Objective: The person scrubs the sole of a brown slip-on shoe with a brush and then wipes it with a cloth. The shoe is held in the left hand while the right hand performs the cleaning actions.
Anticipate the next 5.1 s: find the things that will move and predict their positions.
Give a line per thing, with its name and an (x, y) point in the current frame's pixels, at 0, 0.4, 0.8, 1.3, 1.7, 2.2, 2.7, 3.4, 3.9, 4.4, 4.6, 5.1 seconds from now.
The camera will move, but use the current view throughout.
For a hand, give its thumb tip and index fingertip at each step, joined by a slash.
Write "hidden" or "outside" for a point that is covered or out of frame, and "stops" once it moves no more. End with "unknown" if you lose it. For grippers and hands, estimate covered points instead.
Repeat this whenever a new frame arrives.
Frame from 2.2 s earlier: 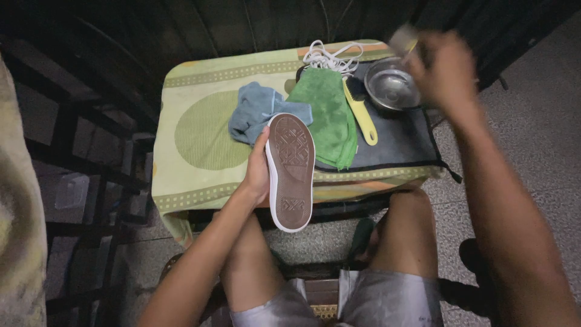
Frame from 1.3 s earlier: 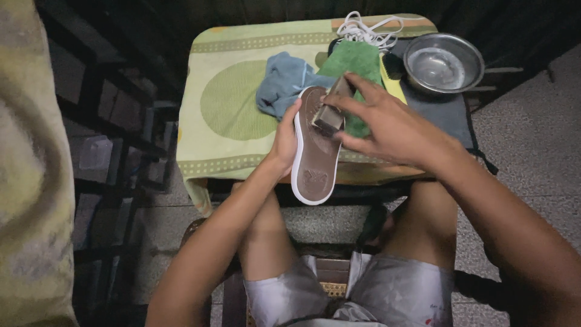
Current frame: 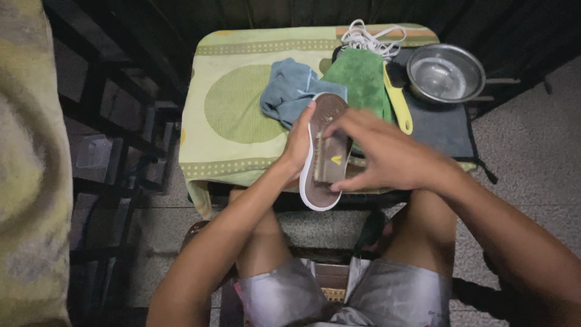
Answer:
wooden block brush with yellow logo: (332, 157) (347, 117) (337, 137) (345, 106) (342, 121) (347, 99) (351, 100) (343, 150) (345, 154) (348, 157) (347, 148) (353, 125)
left hand: (310, 103)/(331, 106) (317, 101)/(342, 118) (317, 102)/(338, 105) (313, 102)/(340, 113) (321, 104)/(342, 119) (323, 102)/(341, 112) (321, 105)/(333, 113) (328, 106)/(339, 117) (329, 103)/(339, 113) (329, 104)/(344, 116) (323, 102)/(338, 115) (328, 102)/(345, 114)
right hand: (333, 191)/(326, 140) (342, 144)/(350, 92) (334, 171)/(330, 122) (338, 148)/(337, 96) (343, 153)/(337, 105) (340, 131)/(345, 84) (344, 125)/(351, 85) (345, 181)/(339, 138) (346, 186)/(344, 143) (354, 186)/(343, 146) (349, 182)/(345, 142) (350, 156)/(353, 112)

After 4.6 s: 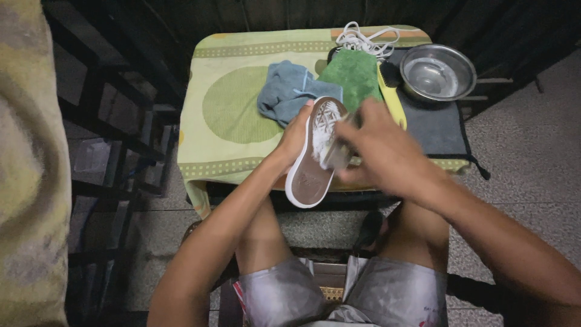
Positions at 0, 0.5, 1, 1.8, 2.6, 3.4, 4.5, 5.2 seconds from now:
wooden block brush with yellow logo: (341, 145) (346, 122) (355, 127) (359, 127) (357, 107) (337, 113) (345, 96) (340, 100)
right hand: (343, 179)/(338, 139) (344, 153)/(346, 110) (357, 160)/(354, 121) (362, 159)/(353, 116) (357, 137)/(357, 86) (334, 142)/(331, 94) (334, 128)/(335, 84) (334, 122)/(331, 84)

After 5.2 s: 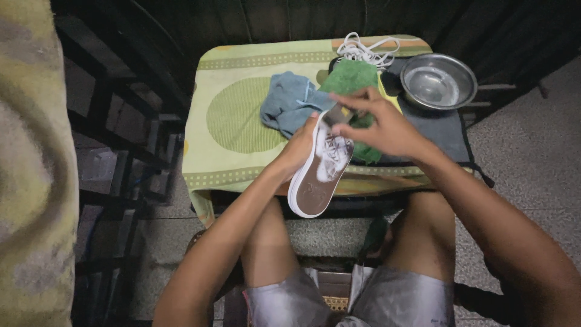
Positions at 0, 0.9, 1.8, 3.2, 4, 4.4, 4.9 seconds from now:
wooden block brush with yellow logo: (341, 112) (350, 104) (357, 100) (325, 159) (320, 183) (321, 171) (325, 168)
left hand: (323, 113)/(336, 132) (324, 112)/(337, 128) (333, 107)/(349, 126) (322, 106)/(328, 126) (318, 106)/(321, 126) (324, 102)/(324, 124) (320, 108)/(325, 123)
right hand: (336, 133)/(332, 96) (338, 117)/(346, 91) (346, 115)/(354, 76) (321, 186)/(321, 148) (320, 217)/(306, 174) (318, 203)/(310, 161) (330, 207)/(322, 164)

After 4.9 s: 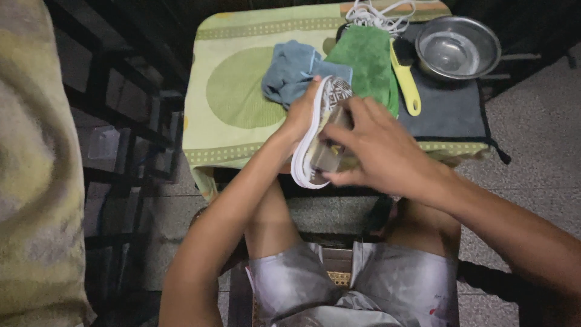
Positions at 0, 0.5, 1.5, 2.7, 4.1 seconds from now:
wooden block brush with yellow logo: (330, 141) (336, 129) (337, 163) (354, 159) (355, 142)
left hand: (326, 76)/(331, 95) (330, 71)/(345, 89) (336, 78)/(345, 89) (323, 79)/(340, 94) (329, 78)/(340, 90)
right hand: (334, 183)/(327, 136) (331, 168)/(333, 125) (340, 194)/(321, 151) (356, 192)/(360, 140) (363, 172)/(356, 122)

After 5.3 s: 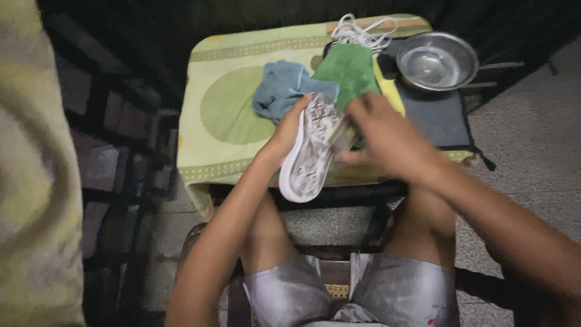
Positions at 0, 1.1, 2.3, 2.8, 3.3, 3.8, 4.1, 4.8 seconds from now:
wooden block brush with yellow logo: (343, 132) (342, 146) (327, 147) (317, 173) (309, 182) (303, 173) (302, 182) (343, 132)
right hand: (341, 161)/(349, 119) (350, 177)/(340, 126) (334, 178)/(328, 135) (319, 209)/(306, 168) (314, 218)/(295, 176) (299, 207)/(300, 158) (307, 221)/(296, 169) (347, 163)/(356, 123)

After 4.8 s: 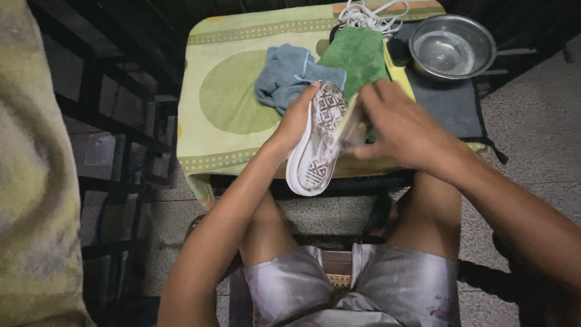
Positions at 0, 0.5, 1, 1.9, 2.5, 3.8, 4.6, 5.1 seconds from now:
wooden block brush with yellow logo: (352, 123) (332, 168) (352, 120) (353, 136) (351, 125) (335, 122) (335, 115) (340, 109)
left hand: (317, 84)/(335, 98) (324, 83)/(333, 90) (330, 87)/(338, 94) (325, 90)/(338, 92) (319, 89)/(334, 96) (331, 86)/(339, 85) stops
right hand: (356, 155)/(367, 113) (343, 205)/(331, 146) (354, 156)/(356, 106) (360, 172)/(354, 119) (357, 160)/(356, 111) (342, 160)/(333, 114) (330, 149)/(331, 107) (335, 147)/(338, 96)

